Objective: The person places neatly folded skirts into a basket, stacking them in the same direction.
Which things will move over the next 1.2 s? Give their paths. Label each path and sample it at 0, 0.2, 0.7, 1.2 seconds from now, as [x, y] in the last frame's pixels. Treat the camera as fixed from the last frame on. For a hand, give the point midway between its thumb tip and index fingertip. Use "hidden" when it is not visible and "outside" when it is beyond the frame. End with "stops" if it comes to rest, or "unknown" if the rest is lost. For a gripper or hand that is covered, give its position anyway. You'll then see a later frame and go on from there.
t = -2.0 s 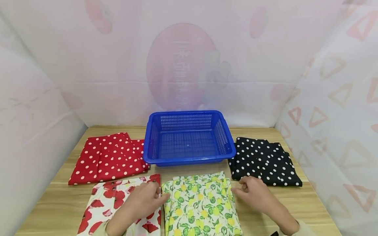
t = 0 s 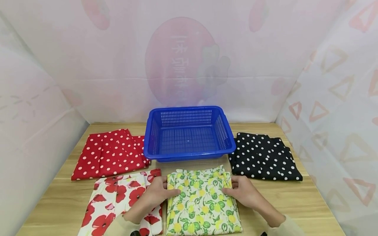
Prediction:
yellow and green lemon-print skirt: [202, 201] [202, 200] [202, 196] [201, 183]
left hand: [175, 185] [174, 185] [173, 181] [169, 163]
right hand: [217, 187] [217, 186] [219, 183] [220, 165]

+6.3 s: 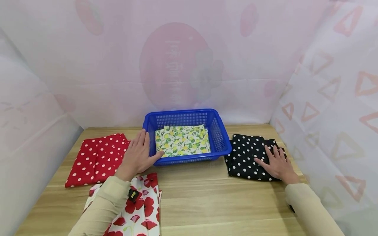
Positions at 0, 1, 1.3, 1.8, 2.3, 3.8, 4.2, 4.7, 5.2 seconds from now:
black polka-dot skirt: [256, 158] [253, 167] [252, 173] [249, 184] [241, 190] [219, 195] stops
right hand: [255, 152] [253, 161] [254, 167] [253, 176] [244, 181] [232, 173] [242, 179] [244, 181] [240, 184]

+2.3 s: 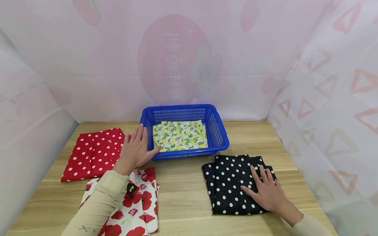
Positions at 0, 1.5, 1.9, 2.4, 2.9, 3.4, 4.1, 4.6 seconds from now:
black polka-dot skirt: [238, 185] [216, 190] [217, 190] [217, 190] [218, 189] [220, 193] [222, 198] [216, 174]
right hand: [241, 176] [229, 168] [239, 174] [241, 176] [237, 179] [236, 181] [239, 185] [235, 158]

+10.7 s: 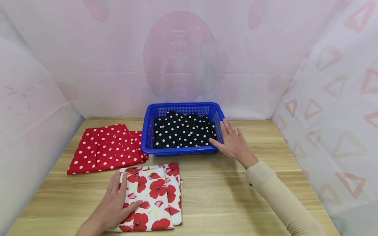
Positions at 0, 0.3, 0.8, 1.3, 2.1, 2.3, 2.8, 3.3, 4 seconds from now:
white skirt with red poppies: [147, 197] [156, 195] [174, 194] [182, 192] stops
left hand: [131, 187] [141, 185] [157, 183] [164, 181] [148, 180] [148, 181] [151, 181] stops

